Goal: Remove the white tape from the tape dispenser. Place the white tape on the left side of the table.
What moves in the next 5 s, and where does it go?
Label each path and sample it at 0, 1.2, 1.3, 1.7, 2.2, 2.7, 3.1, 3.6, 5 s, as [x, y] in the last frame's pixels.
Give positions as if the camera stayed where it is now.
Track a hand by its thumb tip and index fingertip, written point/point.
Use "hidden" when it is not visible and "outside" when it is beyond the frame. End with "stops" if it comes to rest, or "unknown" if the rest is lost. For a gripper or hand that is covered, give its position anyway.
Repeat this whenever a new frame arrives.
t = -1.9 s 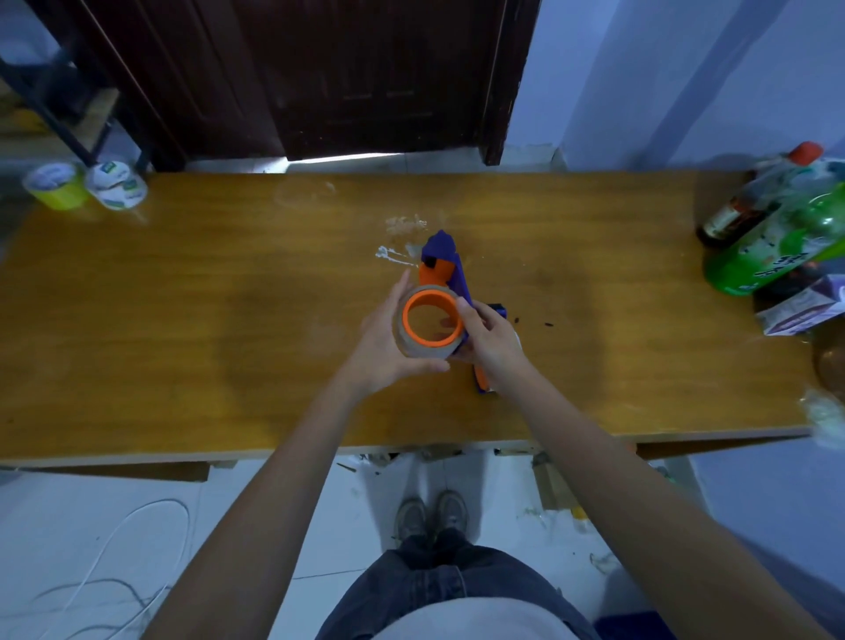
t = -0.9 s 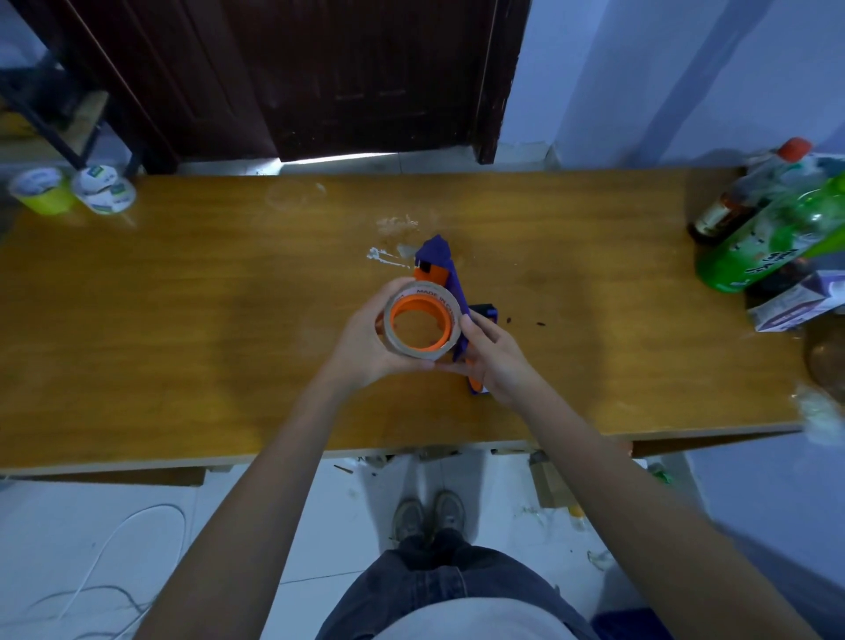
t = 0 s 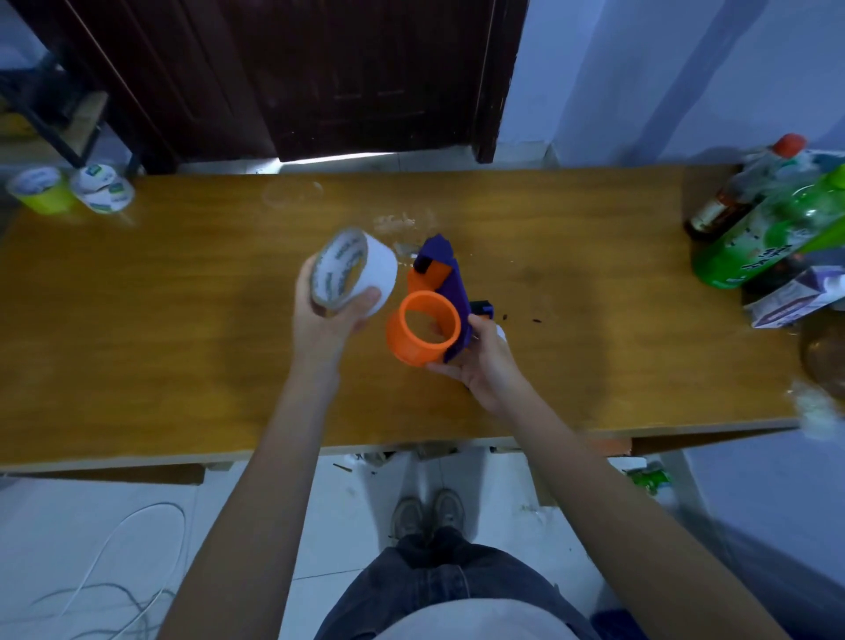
white tape roll: [354, 272] [407, 336] [407, 336] [381, 338] [286, 364] [102, 426] outside outside [36, 263]
orange and blue tape dispenser: [432, 301] [417, 351] stops
left hand: [383, 291]/[337, 250] [430, 372]/[401, 308] [431, 374]/[402, 310] [410, 374]/[365, 304] [256, 381]/[253, 379] [20, 459]/[39, 452] outside outside outside
right hand: [464, 316]/[440, 313] [436, 374]/[430, 373] [440, 373]/[430, 376] [431, 341]/[426, 350] [304, 365]/[303, 375] [87, 438]/[101, 439] outside outside outside/[13, 267]

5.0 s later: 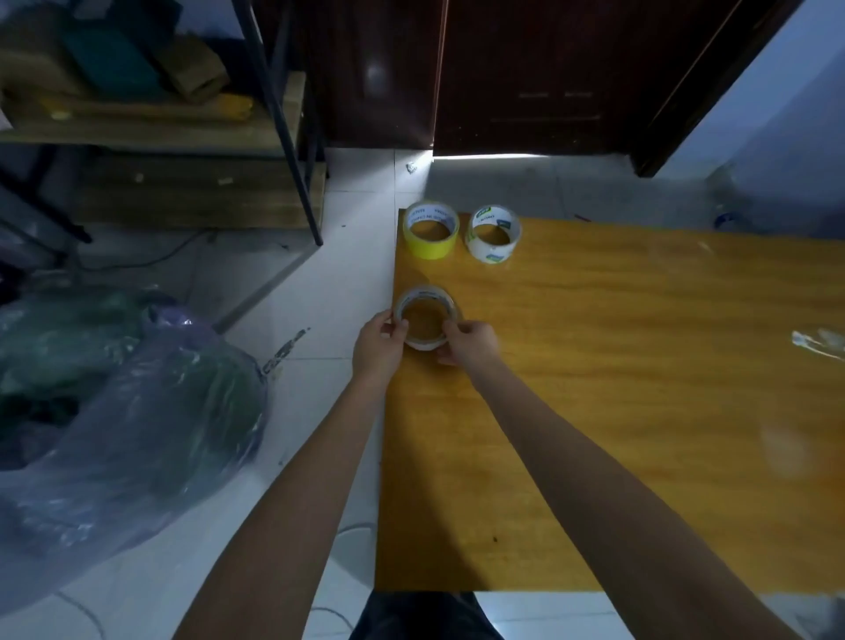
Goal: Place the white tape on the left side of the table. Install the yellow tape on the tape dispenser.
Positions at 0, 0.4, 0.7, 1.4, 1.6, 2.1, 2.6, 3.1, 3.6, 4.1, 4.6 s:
white tape roll: [426, 318] [430, 306] [430, 307] [428, 248] [431, 232] stops
yellow tape roll: [430, 230] [430, 230] [425, 230] [468, 221] [483, 249] [521, 320] [669, 447] outside outside outside outside
left hand: [403, 315]/[398, 311] [414, 301]/[399, 288] [447, 373]/[438, 336] [445, 296]/[433, 260] [445, 280]/[437, 238] [502, 312]/[482, 299] [653, 439]/[633, 409] outside outside outside outside
right hand: [446, 321]/[443, 334] [461, 288]/[462, 302] [449, 252]/[434, 226] [490, 269]/[476, 246] [504, 302]/[488, 273] [534, 361]/[542, 324] [707, 485]/[688, 480] outside outside outside outside

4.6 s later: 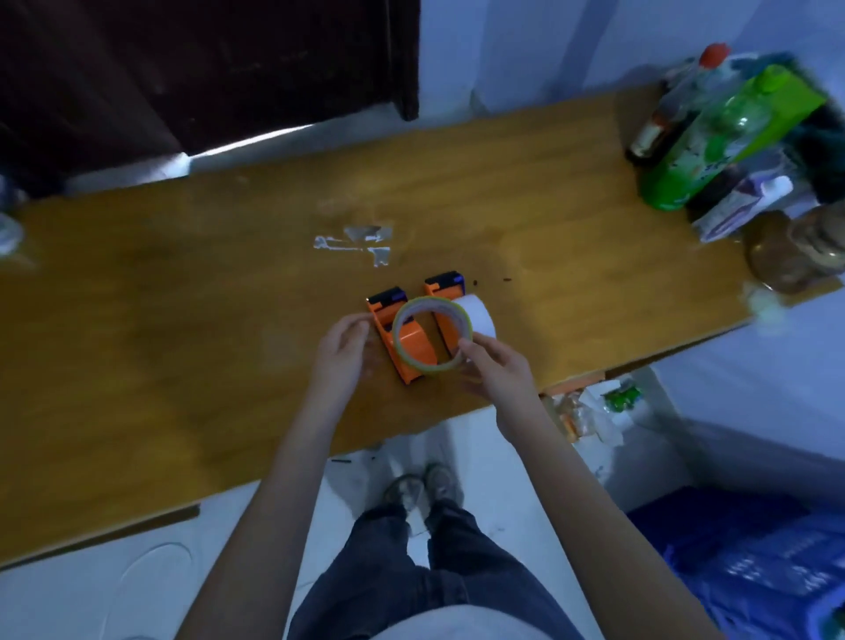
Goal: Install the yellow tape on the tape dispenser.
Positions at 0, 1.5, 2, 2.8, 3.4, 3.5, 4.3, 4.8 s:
orange and blue tape dispenser: [401, 335] [378, 331] [382, 318] [397, 330] [403, 347] stops
yellow tape roll: [432, 334] [390, 339] [374, 351] [374, 363] [401, 344] [407, 347] [417, 365] [414, 368]
left hand: [363, 317]/[376, 315] [336, 333]/[367, 340] [352, 343]/[362, 341] [365, 318]/[359, 325] [426, 376]/[399, 304] [415, 388]/[405, 324] [423, 388]/[417, 389] [366, 297]/[369, 300]
right hand: [462, 337]/[458, 336] [419, 333]/[412, 339] [399, 352]/[391, 362] [382, 354]/[383, 335] [401, 361]/[389, 356] [404, 356]/[389, 350] [401, 371]/[394, 358] [394, 372]/[390, 349]

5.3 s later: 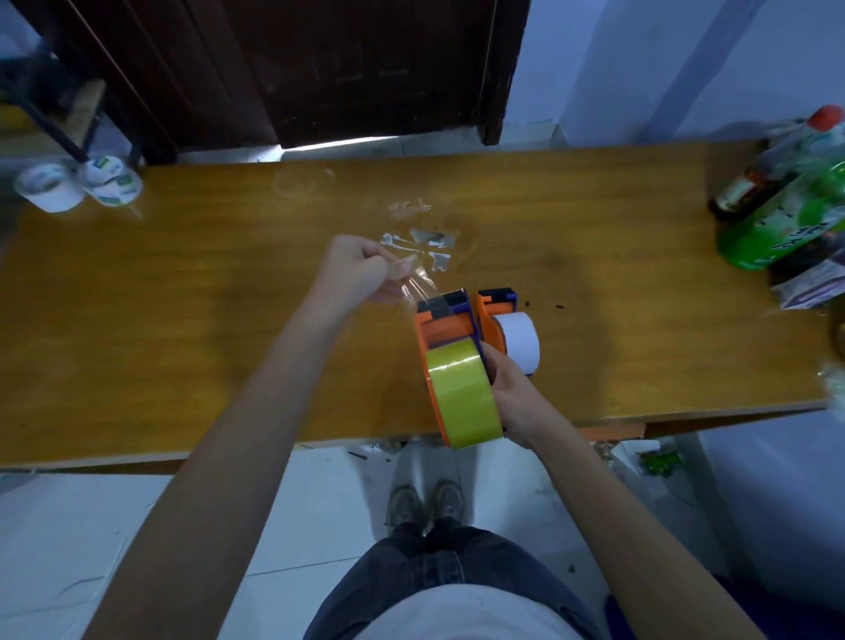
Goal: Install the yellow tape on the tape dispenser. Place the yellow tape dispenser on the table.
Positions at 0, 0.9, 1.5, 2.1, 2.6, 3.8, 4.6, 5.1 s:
orange and blue tape dispenser: [453, 354] [438, 366] [452, 351] [432, 331] [431, 316] [419, 311] [473, 308] [473, 308]
yellow tape roll: [463, 392] [445, 408] [465, 401] [456, 380] [450, 363] [424, 368] [442, 367] [442, 367]
orange and blue tape dispenser: [498, 321] [498, 321] [498, 321] [498, 321] [498, 321] [498, 321] [507, 314] [526, 307]
left hand: [406, 270]/[407, 273] [412, 246]/[411, 252] [444, 229]/[447, 231] [429, 310]/[443, 317] [392, 301]/[426, 315] [431, 322]/[403, 294] [542, 325]/[493, 308] [526, 325]/[512, 317]
right hand: [441, 384]/[440, 350] [431, 395]/[426, 360] [441, 393]/[440, 351] [422, 360]/[439, 349] [428, 345]/[430, 344] [448, 349]/[453, 345] [544, 341]/[535, 355] [531, 336]/[530, 340]

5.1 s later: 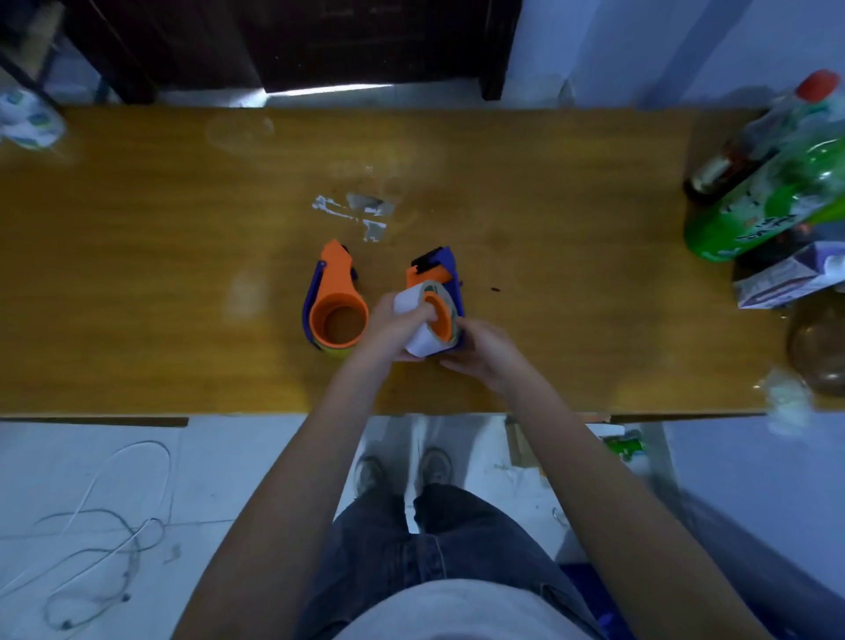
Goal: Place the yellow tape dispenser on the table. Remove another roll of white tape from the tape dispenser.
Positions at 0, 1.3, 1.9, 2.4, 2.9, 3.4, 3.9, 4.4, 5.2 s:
orange and blue tape dispenser: [438, 290] [444, 279] [436, 289] [425, 293] [412, 312] [409, 305] stops
white tape roll with green core: [426, 319] [421, 310] [351, 244] [369, 270] [388, 285] [358, 293] [221, 333] outside outside
left hand: [434, 310]/[425, 300] [438, 361]/[420, 267] [386, 276]/[330, 227] [398, 299]/[348, 247] [414, 319]/[374, 256] [390, 330]/[343, 259] [207, 353]/[182, 345] outside outside
right hand: [446, 322]/[444, 326] [467, 308]/[464, 293] [463, 310]/[455, 298] [430, 323]/[428, 308] [434, 327]/[429, 320] [473, 289]/[459, 286] [255, 328]/[268, 305] [35, 373]/[61, 353] outside

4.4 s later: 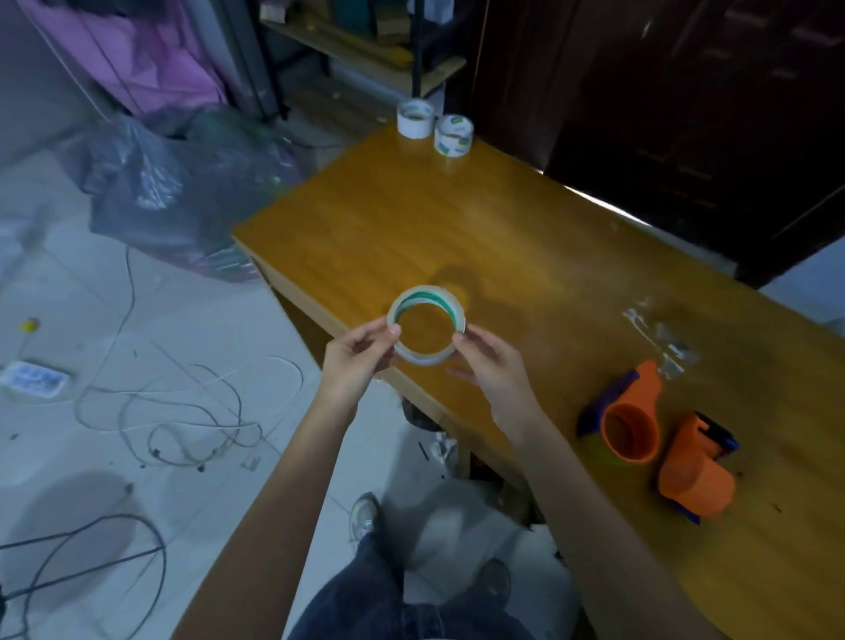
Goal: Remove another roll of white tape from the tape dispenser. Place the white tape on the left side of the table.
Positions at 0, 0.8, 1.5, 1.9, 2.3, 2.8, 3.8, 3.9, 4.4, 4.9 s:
white tape roll with green core: [426, 325] [361, 199] [404, 155] [417, 150] [413, 130] [432, 126] [439, 106] [439, 106] hidden hidden
white tape roll with green logos: [453, 135] [453, 135] [453, 135] [453, 135] [455, 134] [497, 134] [488, 249] [489, 274] [538, 430] [672, 556]
left hand: [397, 325]/[392, 320] [341, 196]/[341, 199] [391, 153]/[393, 156] [406, 151]/[410, 155] [395, 172]/[411, 158] [412, 176]/[427, 148] [474, 217]/[482, 227] [477, 244]/[486, 254] [529, 397]/[540, 399] [656, 528]/[662, 523]
right hand: [454, 334]/[455, 324] [381, 211]/[390, 214] [418, 166]/[425, 177] [431, 160]/[432, 173] [447, 145]/[459, 127] [482, 139]/[487, 138] [470, 242]/[503, 268] [477, 270]/[486, 296] [522, 439]/[531, 453] [678, 592]/[675, 590]

